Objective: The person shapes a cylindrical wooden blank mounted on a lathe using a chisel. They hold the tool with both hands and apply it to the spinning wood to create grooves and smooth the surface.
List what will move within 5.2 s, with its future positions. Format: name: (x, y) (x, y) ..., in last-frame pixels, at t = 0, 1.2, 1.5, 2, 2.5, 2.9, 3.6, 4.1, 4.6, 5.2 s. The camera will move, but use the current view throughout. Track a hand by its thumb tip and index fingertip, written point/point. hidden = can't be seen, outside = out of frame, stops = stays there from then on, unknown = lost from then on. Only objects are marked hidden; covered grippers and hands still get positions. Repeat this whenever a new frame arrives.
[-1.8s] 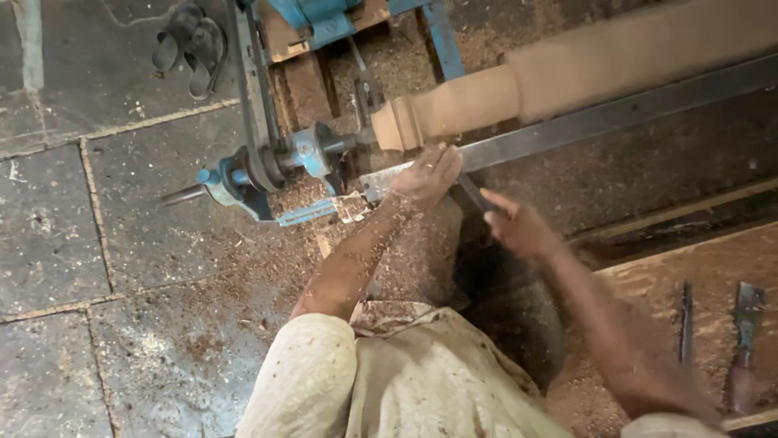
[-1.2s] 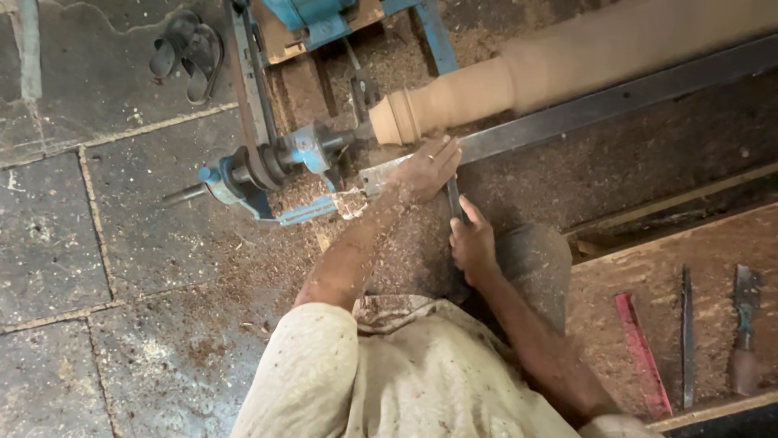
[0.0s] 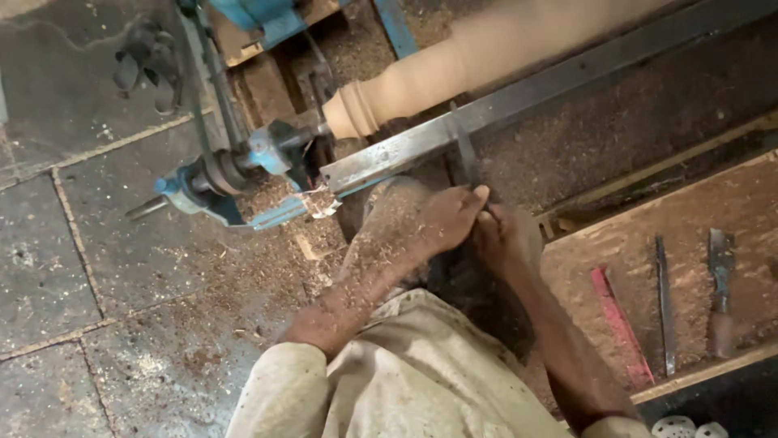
dark flat metal turning chisel: (472, 174) (476, 164) (468, 173) (476, 169) (474, 166) (480, 159) (471, 163) (469, 165) (473, 162) (478, 160)
left hand: (480, 193)/(475, 200) (451, 152)/(467, 127) (452, 154)/(467, 130) (451, 153)/(467, 130) (454, 147)/(467, 123) (454, 147)/(467, 125) (453, 145)/(463, 124) (458, 143)/(468, 120) (461, 138)/(467, 117) (454, 144)/(464, 121)
right hand: (476, 210)/(475, 217) (484, 193)/(481, 168) (470, 200)/(473, 173) (482, 198)/(481, 171) (482, 192)/(480, 169) (499, 189)/(491, 167) (480, 191)/(477, 168) (473, 189)/(473, 167) (479, 185)/(477, 165) (495, 181)/(485, 163)

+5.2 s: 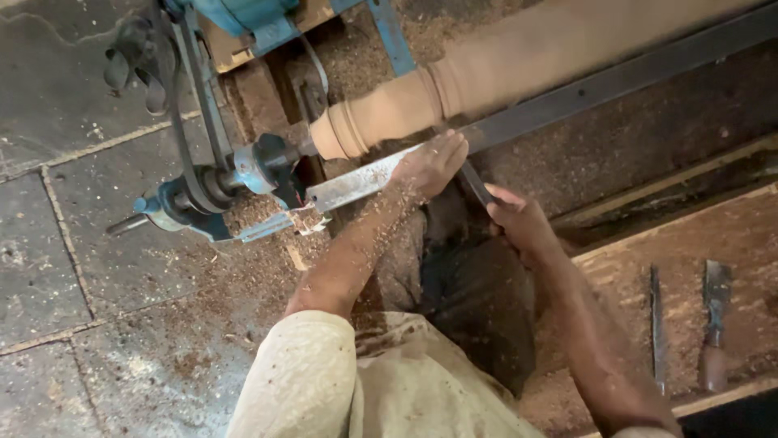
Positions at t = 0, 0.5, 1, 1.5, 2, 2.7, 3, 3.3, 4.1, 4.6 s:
left hand: (451, 165)/(462, 142) (456, 163)/(460, 141) (461, 160)/(467, 135) (457, 157)/(464, 133) (459, 161)/(463, 137) (455, 160)/(461, 137) (462, 156)/(458, 134) (463, 157)/(460, 132) (467, 156)/(464, 130) (452, 160)/(469, 133)
right hand: (492, 206)/(483, 186) (473, 210)/(468, 189) (485, 208)/(484, 184) (478, 204)/(475, 181) (479, 208)/(476, 185) (476, 207)/(470, 183) (473, 205)/(471, 183) (469, 202)/(466, 182) (465, 204)/(469, 183) (463, 211)/(468, 188)

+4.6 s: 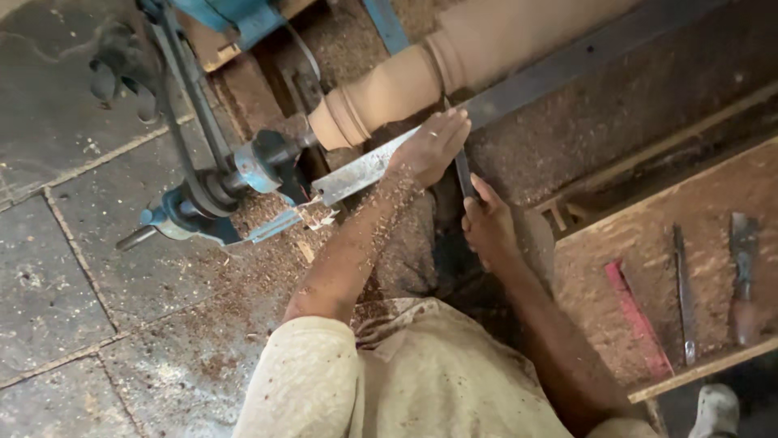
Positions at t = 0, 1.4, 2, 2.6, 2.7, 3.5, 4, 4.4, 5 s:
dark flat metal turning chisel: (464, 174) (513, 158) (478, 170) (466, 180) (465, 181) (463, 179) (464, 173) stops
left hand: (450, 150)/(465, 120) (515, 183)/(505, 181) (445, 161)/(459, 130) (440, 164)/(453, 131) (439, 163)/(453, 130) (438, 156)/(453, 121) (445, 154)/(456, 121) (448, 153)/(456, 125) (444, 154)/(451, 127)
right hand: (467, 200)/(468, 177) (533, 212)/(546, 186) (498, 191)/(488, 169) (478, 206)/(473, 184) (475, 206)/(470, 185) (468, 198)/(466, 177) (472, 197)/(469, 177) (489, 192)/(480, 172) (484, 195)/(477, 175)

